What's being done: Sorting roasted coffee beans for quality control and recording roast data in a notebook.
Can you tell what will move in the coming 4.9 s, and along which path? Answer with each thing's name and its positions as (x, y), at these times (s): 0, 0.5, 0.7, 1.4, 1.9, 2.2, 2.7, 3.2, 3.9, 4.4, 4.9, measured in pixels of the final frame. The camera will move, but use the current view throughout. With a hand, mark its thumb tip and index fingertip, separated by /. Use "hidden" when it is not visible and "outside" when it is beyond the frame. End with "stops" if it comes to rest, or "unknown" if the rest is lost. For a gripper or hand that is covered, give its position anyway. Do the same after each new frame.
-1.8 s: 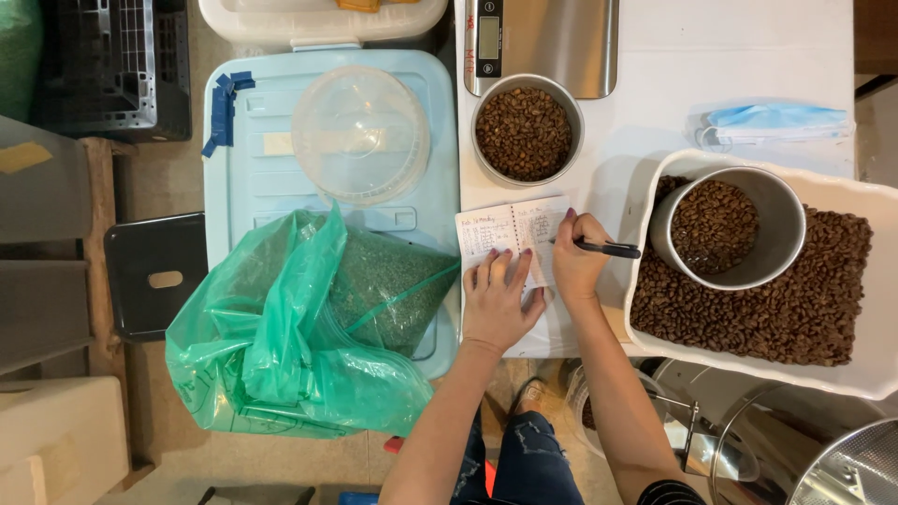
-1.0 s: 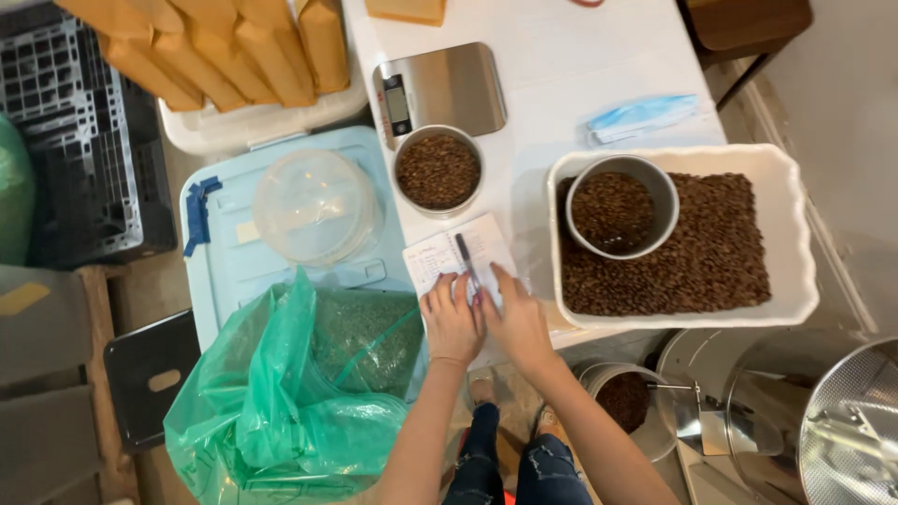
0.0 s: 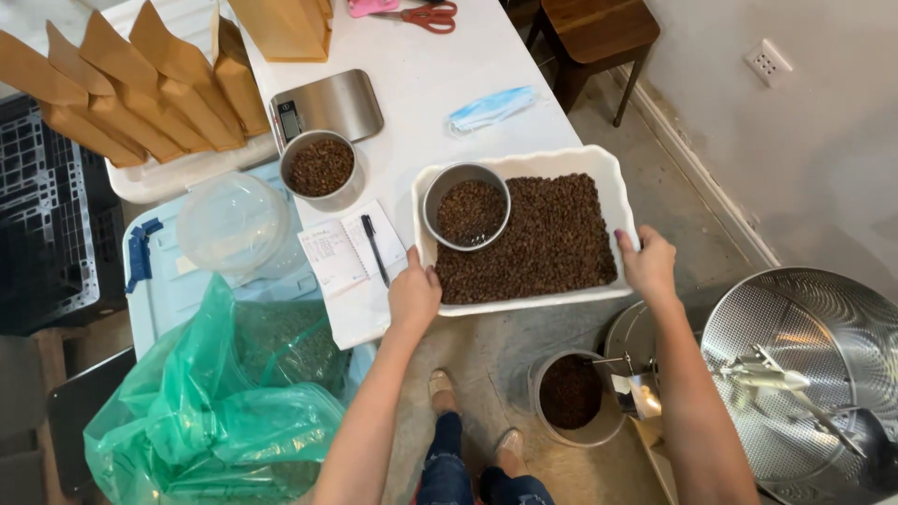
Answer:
white tray of roasted coffee beans: (523, 233) (562, 392) (562, 419) (562, 395) (559, 379) (553, 382) (556, 389) (557, 390) (559, 388) (550, 392) (551, 389)
left hand: (428, 270)/(414, 252) (447, 413)/(435, 384) (452, 436)/(441, 409) (457, 402)/(459, 374) (459, 395)/(453, 364) (455, 393)/(446, 369) (459, 407)/(448, 377) (463, 396)/(462, 371) (471, 379)/(465, 358) (461, 381)/(454, 358) (458, 376)/(454, 355)
right hand: (620, 231)/(631, 245) (662, 414)/(667, 424) (656, 449)/(662, 468) (639, 425)/(657, 453) (658, 412)/(675, 441) (654, 422)/(663, 447) (582, 454)/(612, 415) (606, 419)/(596, 395) (631, 389)/(623, 381) (607, 405)/(602, 387) (604, 404)/(605, 386)

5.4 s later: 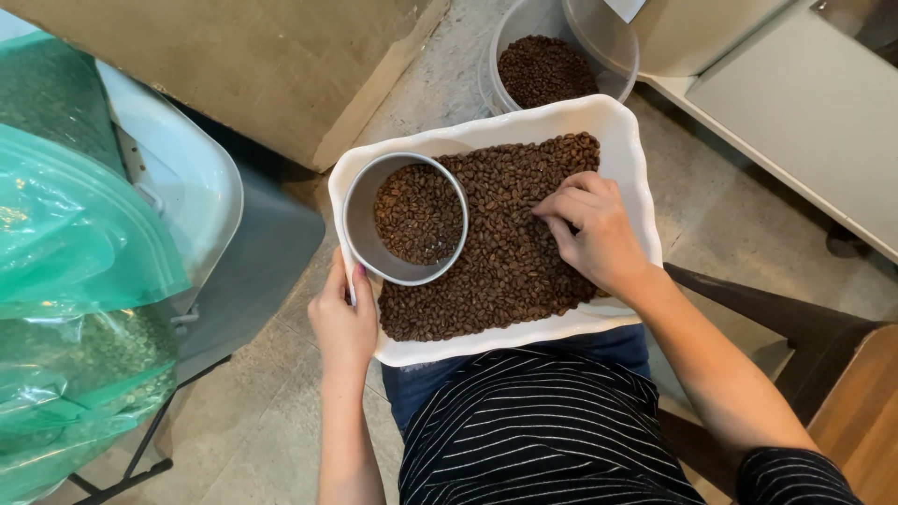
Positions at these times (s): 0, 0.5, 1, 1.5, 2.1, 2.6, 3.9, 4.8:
left hand: (358, 270)/(341, 248) (357, 269)/(341, 245) (360, 270)/(344, 247) (357, 271)/(342, 248) (358, 271)/(341, 249) (360, 272)/(345, 248) (507, 208)/(479, 214) (497, 219)/(472, 221)
right hand: (549, 209)/(541, 217) (500, 243)/(498, 243) (493, 248)/(485, 244) (498, 256)/(496, 256) (497, 248)/(491, 249) (429, 263)/(414, 246) (546, 223)/(529, 189) (522, 185)/(518, 180)

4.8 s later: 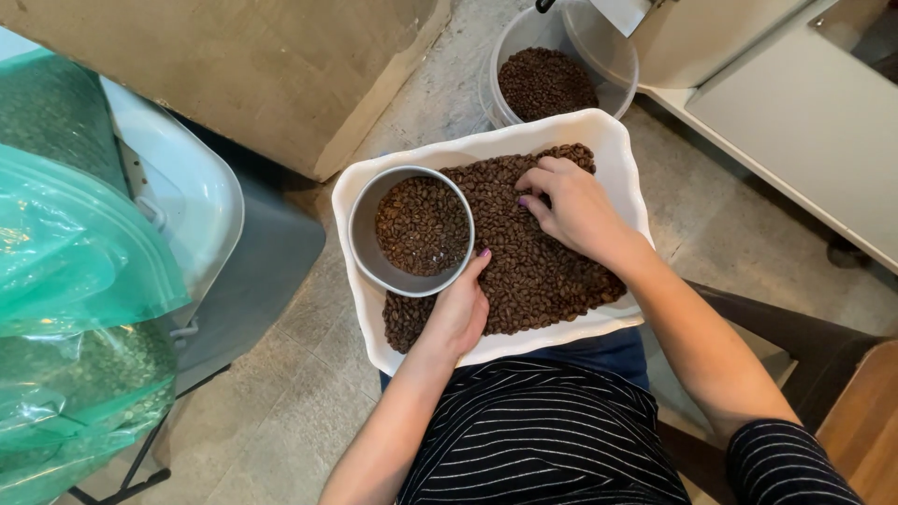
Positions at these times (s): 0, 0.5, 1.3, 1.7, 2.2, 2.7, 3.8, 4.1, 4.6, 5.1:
left hand: (501, 231)/(476, 232) (495, 234)/(473, 234) (493, 236)/(472, 230) (482, 254)/(478, 240) stops
right hand: (525, 196)/(521, 191) (555, 211)/(536, 214) (522, 246)/(518, 243) (546, 233)/(532, 247) (502, 241)/(485, 237) (509, 249)/(496, 243) (508, 288)/(496, 279) (510, 282)/(500, 279) (581, 247)/(563, 259) (538, 279)/(521, 270)

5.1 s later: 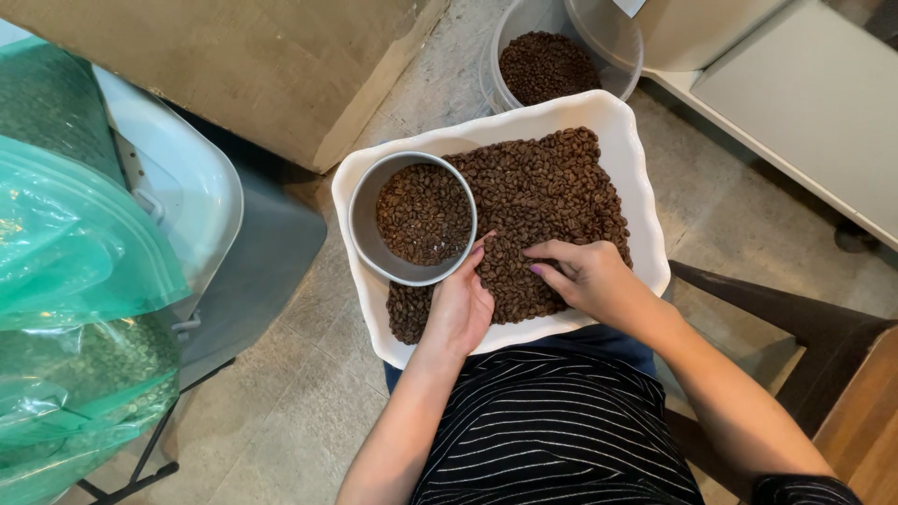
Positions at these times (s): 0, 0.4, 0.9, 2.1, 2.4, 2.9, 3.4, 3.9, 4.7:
left hand: (486, 247)/(493, 222) (481, 253)/(487, 231) (486, 248)/(495, 223) (485, 248)/(497, 227) (489, 249)/(504, 223) (484, 251)/(501, 230) (488, 250)/(510, 231) (492, 251)/(503, 225) (497, 227)/(494, 220)
right hand: (542, 266)/(524, 257) (558, 256)/(546, 256) (538, 280)/(520, 270) (549, 260)/(538, 262) (564, 256)/(545, 270) (523, 267)/(507, 257) (528, 240)/(515, 237) (561, 236)/(551, 230) (575, 251)/(577, 240)

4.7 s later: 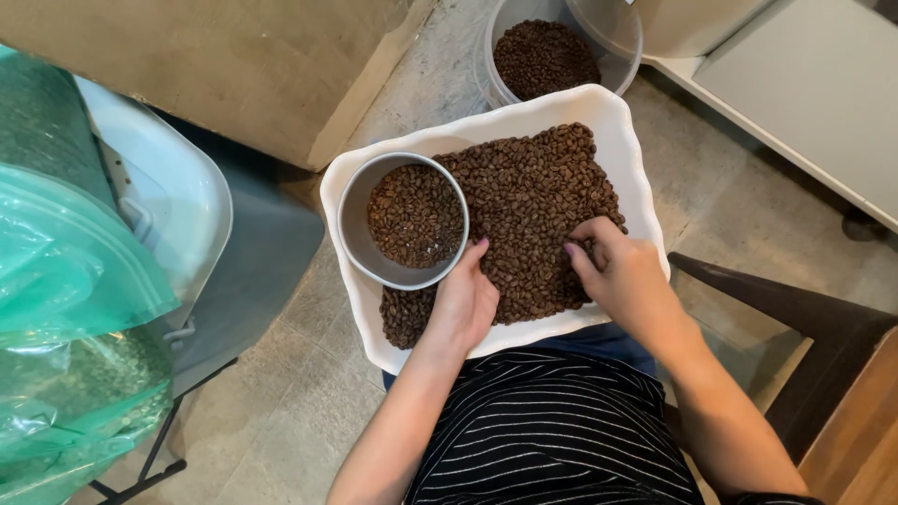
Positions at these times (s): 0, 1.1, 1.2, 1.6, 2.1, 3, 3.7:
left hand: (489, 230)/(487, 223) (487, 242)/(483, 221) (488, 241)/(488, 222) (488, 238)/(487, 227) (488, 240)/(486, 233) (487, 248)/(478, 242) (488, 263)/(487, 242)
right hand: (571, 252)/(573, 241) (577, 255)/(569, 274) (577, 263)/(568, 283) (535, 281)/(521, 272) (554, 284)/(532, 289) (502, 274)/(495, 275) (457, 249)/(441, 233)

